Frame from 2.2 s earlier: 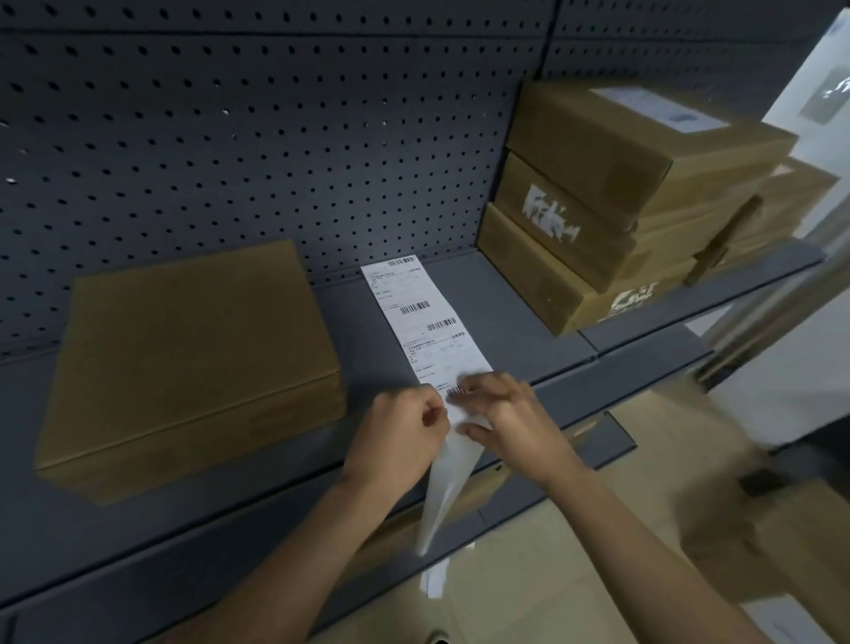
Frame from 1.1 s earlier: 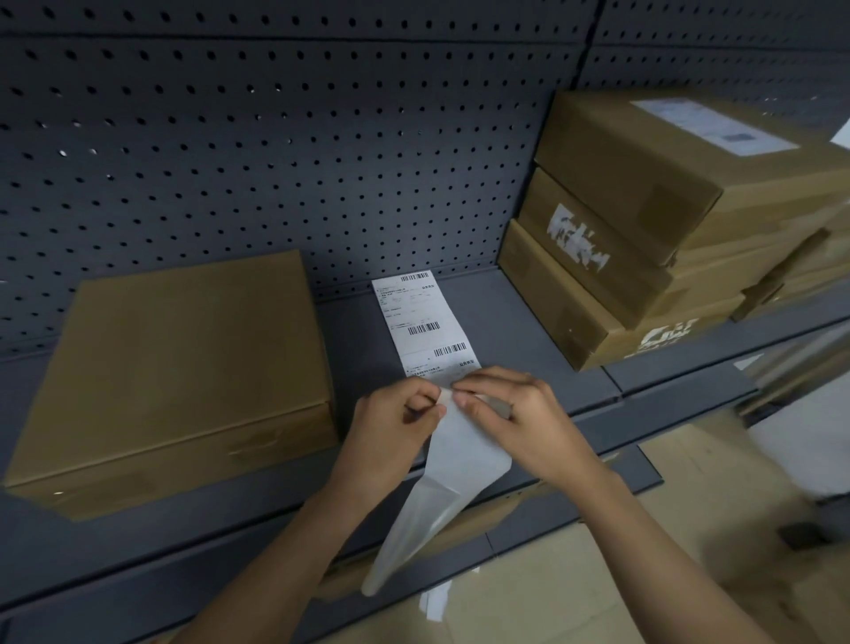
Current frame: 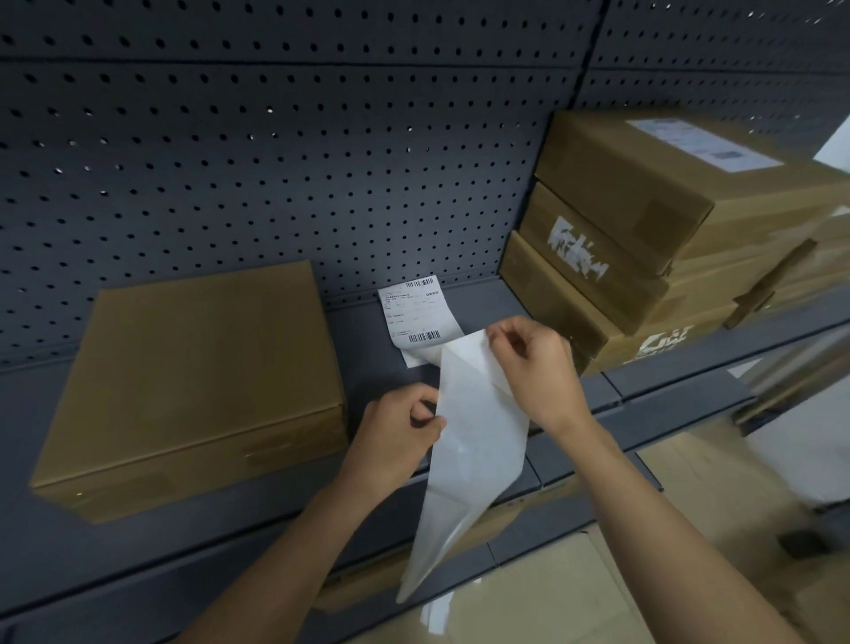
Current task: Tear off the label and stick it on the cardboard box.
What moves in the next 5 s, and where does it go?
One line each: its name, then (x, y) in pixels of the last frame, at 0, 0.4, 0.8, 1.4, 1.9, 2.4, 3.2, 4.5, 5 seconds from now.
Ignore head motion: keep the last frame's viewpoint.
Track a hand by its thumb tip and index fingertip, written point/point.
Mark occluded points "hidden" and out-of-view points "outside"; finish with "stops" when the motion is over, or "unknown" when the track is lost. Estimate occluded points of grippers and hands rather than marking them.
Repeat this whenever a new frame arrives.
white shipping label: (483, 356) (497, 336) (504, 311) (543, 269) (548, 227) (332, 280) (108, 289) (166, 303) (185, 322)
long white label backing strip: (475, 425) (465, 419) (458, 408) (453, 396) (458, 432) (380, 370) stops
left hand: (442, 417)/(447, 408) (425, 427)/(428, 419) (416, 435)/(414, 432) (408, 439)/(407, 442) (430, 453)/(427, 450) (274, 301)/(323, 309) (82, 319)/(112, 321) (128, 345)/(127, 339) (163, 371)/(141, 305)
right hand: (493, 330)/(490, 345) (527, 293)/(517, 307) (553, 257)/(541, 270) (615, 209)/(595, 219) (620, 183)/(599, 185) (375, 247)/(363, 252) (174, 312)/(179, 312) (213, 312)/(230, 315) (238, 357)/(245, 334)

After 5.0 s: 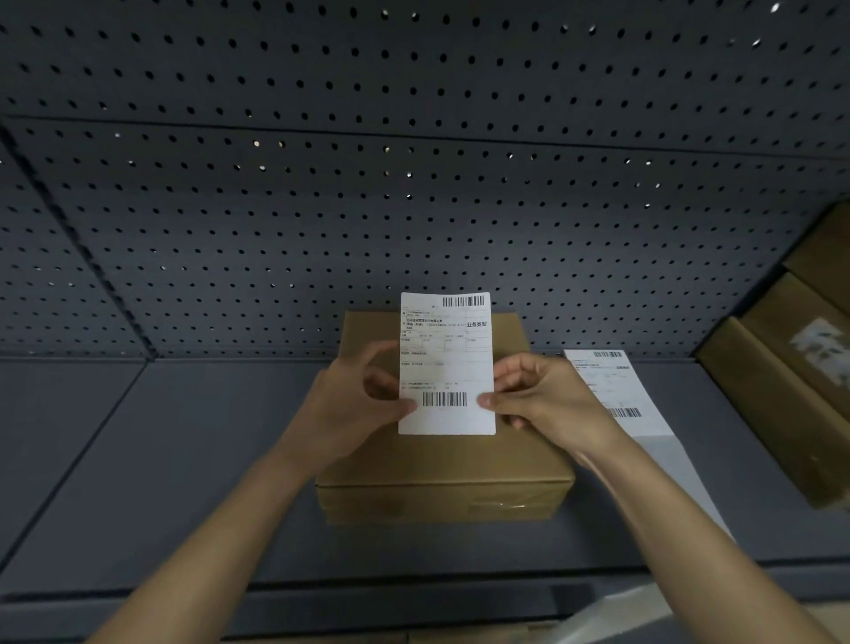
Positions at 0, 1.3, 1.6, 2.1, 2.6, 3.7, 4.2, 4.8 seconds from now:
white shipping label: (446, 364) (445, 364) (443, 378) (443, 379) (443, 381) (433, 375) stops
left hand: (421, 405)/(412, 341) (413, 418)/(396, 325) (411, 411)/(381, 335) (411, 403)/(369, 346) (406, 353)/(376, 323) (380, 351)/(352, 320) (378, 361)/(364, 345) (378, 361)/(367, 345)
right hand: (478, 404)/(487, 384) (475, 405)/(490, 372) (478, 405)/(499, 351) (477, 404)/(502, 341) (468, 345)/(485, 332) (479, 353)/(477, 325) (420, 520)/(427, 392) (435, 432)/(438, 333)

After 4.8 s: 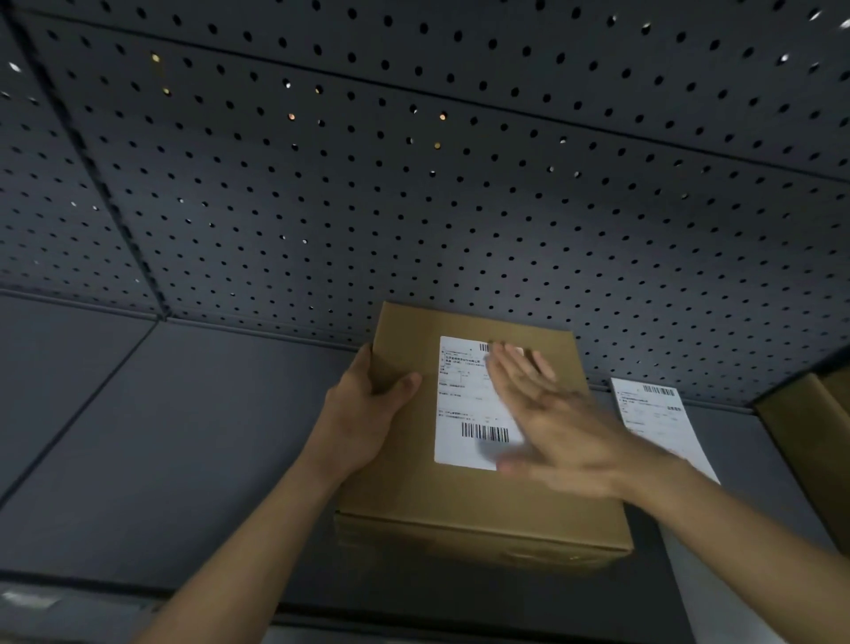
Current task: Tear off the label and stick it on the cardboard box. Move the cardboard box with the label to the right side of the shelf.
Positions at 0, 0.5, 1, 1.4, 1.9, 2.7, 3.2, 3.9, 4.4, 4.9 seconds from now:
brown cardboard box: (481, 429) (481, 429) (481, 429) (481, 429) (481, 429) (481, 429) (481, 429) (481, 429) (476, 433) (515, 467)
white shipping label: (479, 402) (479, 402) (479, 402) (479, 402) (479, 402) (479, 402) (479, 402) (479, 402) (488, 406) (531, 443)
left hand: (418, 368)/(404, 344) (414, 364)/(401, 342) (388, 355)/(394, 343) (389, 356)/(389, 337) (376, 356)/(389, 340) (376, 353)/(391, 338) (377, 353)/(391, 337) (365, 399)/(339, 366) (368, 466)/(371, 427) (392, 523)/(396, 467)
right hand: (477, 467)/(491, 347) (472, 409)/(480, 319) (467, 588)/(431, 428) (451, 407)/(453, 316) (445, 555)/(408, 406) (459, 629)/(407, 449) (427, 483)/(421, 357) (604, 480)/(611, 420) (591, 482)/(592, 441) (644, 521)/(634, 472)

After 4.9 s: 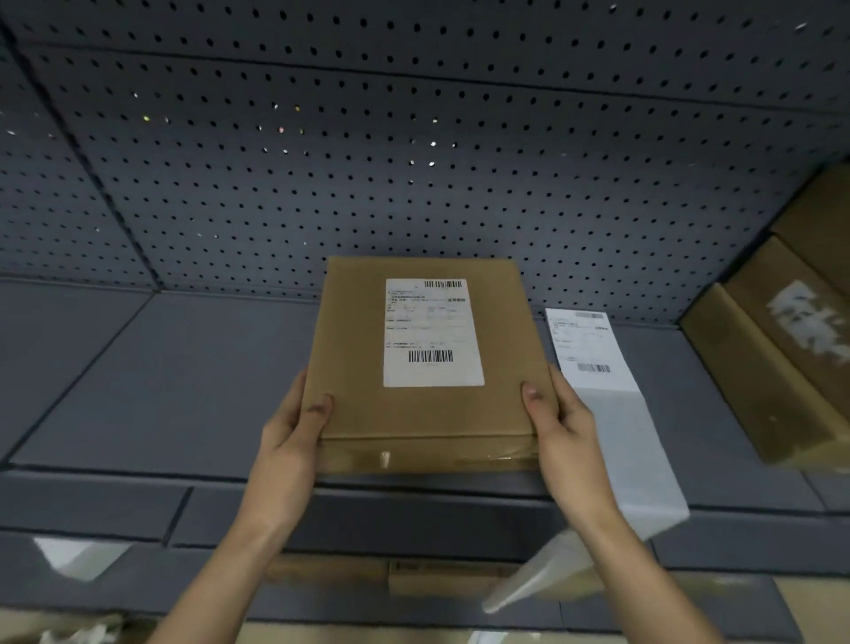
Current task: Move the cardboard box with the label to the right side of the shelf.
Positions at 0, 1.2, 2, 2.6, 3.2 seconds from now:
brown cardboard box: (426, 357) hidden hidden outside outside
white shipping label: (432, 332) hidden hidden outside outside
left hand: (323, 395)/(329, 360) outside outside outside outside

